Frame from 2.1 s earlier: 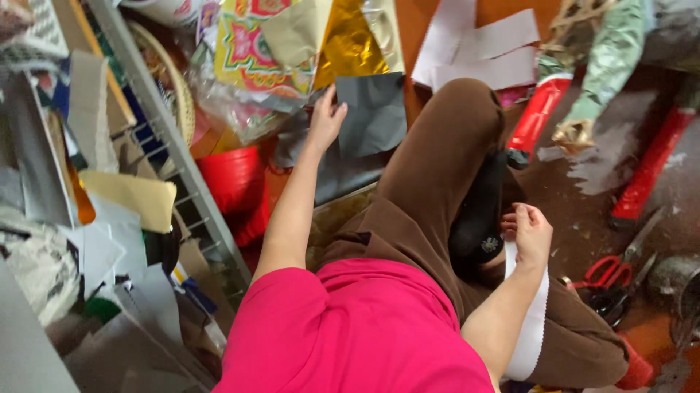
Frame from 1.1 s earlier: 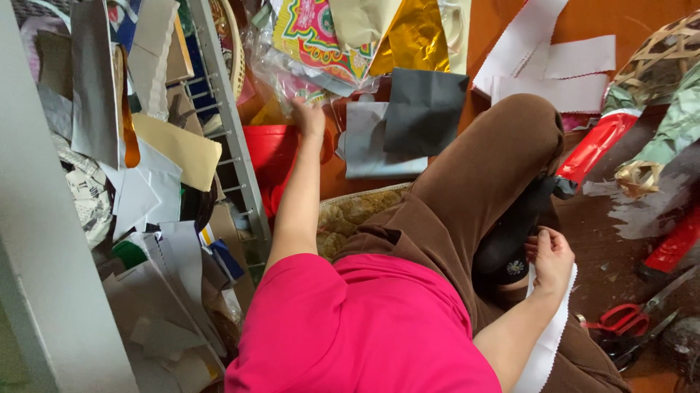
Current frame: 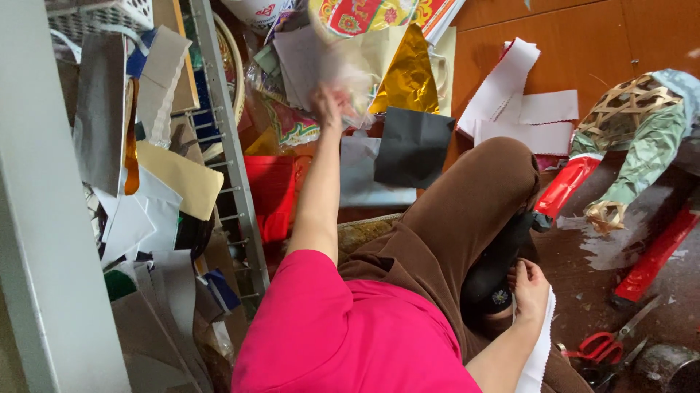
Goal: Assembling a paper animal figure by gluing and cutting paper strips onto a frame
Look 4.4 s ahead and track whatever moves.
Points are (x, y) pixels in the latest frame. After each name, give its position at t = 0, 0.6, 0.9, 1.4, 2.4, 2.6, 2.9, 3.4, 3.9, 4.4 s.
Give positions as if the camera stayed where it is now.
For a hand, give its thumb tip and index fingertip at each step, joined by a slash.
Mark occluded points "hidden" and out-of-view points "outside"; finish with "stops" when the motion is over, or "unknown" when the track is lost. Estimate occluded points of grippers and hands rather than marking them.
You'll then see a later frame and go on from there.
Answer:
stack of handwritten notebook pages: (306, 66) (293, 112) (297, 127) (327, 130) (327, 130) (325, 146) (344, 139) (512, 302) outside outside
plastic packet of colorful printed papers: (350, 27) (328, 56) (365, 42) stops
thin translucent plastic bag: (350, 82) (272, 102) (243, 110) (395, 293) hidden hidden hidden hidden hidden hidden
left hand: (324, 77)/(329, 84) (289, 106)/(280, 105) (247, 95)/(243, 95) (315, 65)/(314, 55) (284, 85)/(287, 68) (287, 103)/(290, 102) (326, 118)/(328, 121) (514, 212)/(522, 222) (501, 345)/(501, 349) (503, 329)/(499, 338)
right hand: (521, 260)/(520, 256) (514, 272)/(513, 267) (526, 280)/(522, 270) outside (458, 224)/(457, 220) (456, 221)/(457, 216) (464, 223)/(462, 221) outside/(574, 383) outside (493, 368)/(499, 371)

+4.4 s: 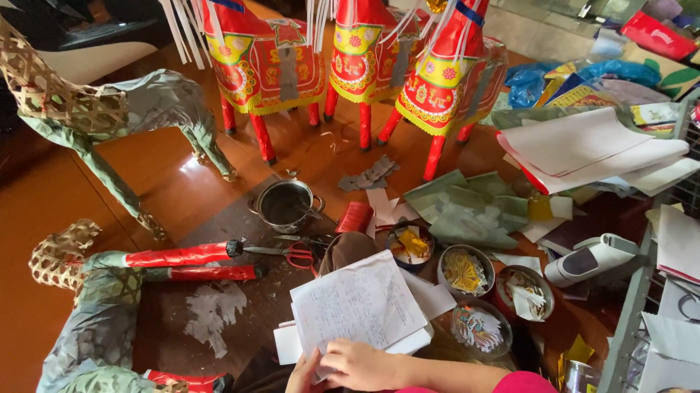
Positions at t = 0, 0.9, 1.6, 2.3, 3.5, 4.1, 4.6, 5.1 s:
blank white paper sheet: hidden hidden (379, 365) outside (332, 356) (326, 364) (319, 382) (314, 365)
bamboo horse frame with red legs: (101, 325) (101, 325) (101, 325) (101, 325) (101, 325) (123, 317) (132, 323) (132, 323)
left hand: (314, 350)/(325, 341) (312, 355)/(327, 348) (310, 352)/(322, 349) (323, 371)/(322, 349) outside (195, 368)/(197, 352) outside/(274, 349) (285, 374)/(291, 370)
right hand: (331, 377)/(330, 371) (328, 381)/(335, 377) outside outside outside outside (309, 388)/(298, 389) (325, 340)/(314, 333)

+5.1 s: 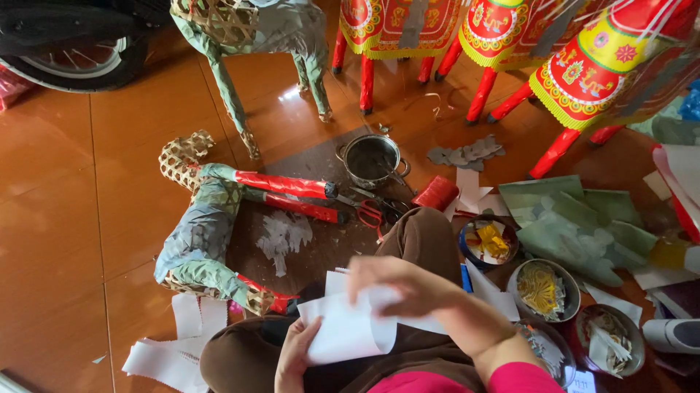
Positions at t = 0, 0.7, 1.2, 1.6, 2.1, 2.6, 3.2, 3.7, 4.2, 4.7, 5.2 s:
blank white paper sheet: (348, 325) (342, 323) (357, 336) (350, 311) (347, 330) (332, 345) (264, 343) (289, 352) (275, 352) (247, 343) (265, 311)
bamboo horse frame with red legs: (203, 226) (203, 226) (203, 226) (203, 226) (203, 226) (203, 226) (203, 226) (203, 226) (201, 249) (199, 252) (192, 243)
left hand: (317, 319)/(323, 318) (311, 320)/(318, 316) (317, 318)/(331, 315) (326, 338)/(329, 324) (316, 324)/(309, 299) (338, 382)/(336, 344) (255, 319)/(240, 302) (247, 309)/(238, 291) (237, 315)/(226, 295) (255, 311)/(216, 317) (257, 301)/(250, 300)
right hand: (370, 312)/(361, 302) (383, 366)/(395, 375) (325, 304)/(312, 281) (327, 264)/(330, 265) (319, 277)/(324, 278) (331, 291)/(331, 291) (240, 283)/(252, 281) (238, 286)/(249, 281) (234, 325)/(237, 297) (240, 308)/(243, 304) (296, 302)/(291, 298)

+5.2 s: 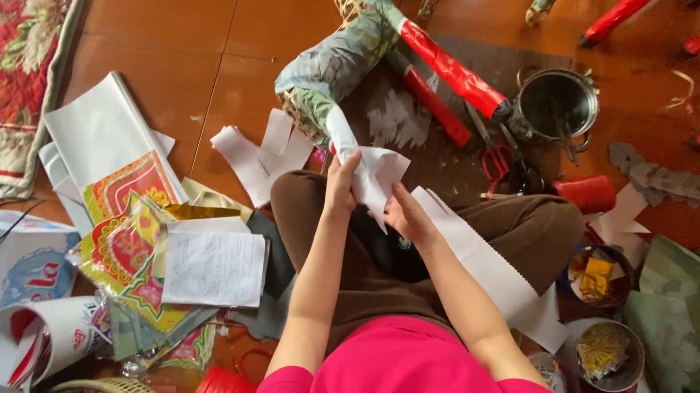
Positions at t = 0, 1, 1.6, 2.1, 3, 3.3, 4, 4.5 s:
black paper sheet: (276, 257) (276, 257) (276, 257) (276, 257) (276, 257) (276, 257) (265, 255) (314, 294)
blank white paper sheet: (366, 169) (348, 160) (334, 156) (319, 167) (300, 168) (307, 180) stops
bamboo horse frame with red legs: (339, 60) (335, 67) (322, 80) (315, 83) (288, 103) (281, 95) stops
left hand: (357, 153)/(350, 147) (366, 172)/(360, 166) (361, 158)/(355, 157) (362, 170)/(347, 165) (345, 157)/(354, 164) (282, 191)/(282, 188) (236, 241)/(230, 236) (300, 266)/(298, 253)
right hand: (394, 180)/(386, 172) (375, 200)/(365, 197) (357, 188)/(360, 191) (322, 174)/(338, 128) (334, 193)/(341, 157) (365, 224)/(367, 184) outside (314, 270)/(306, 249)

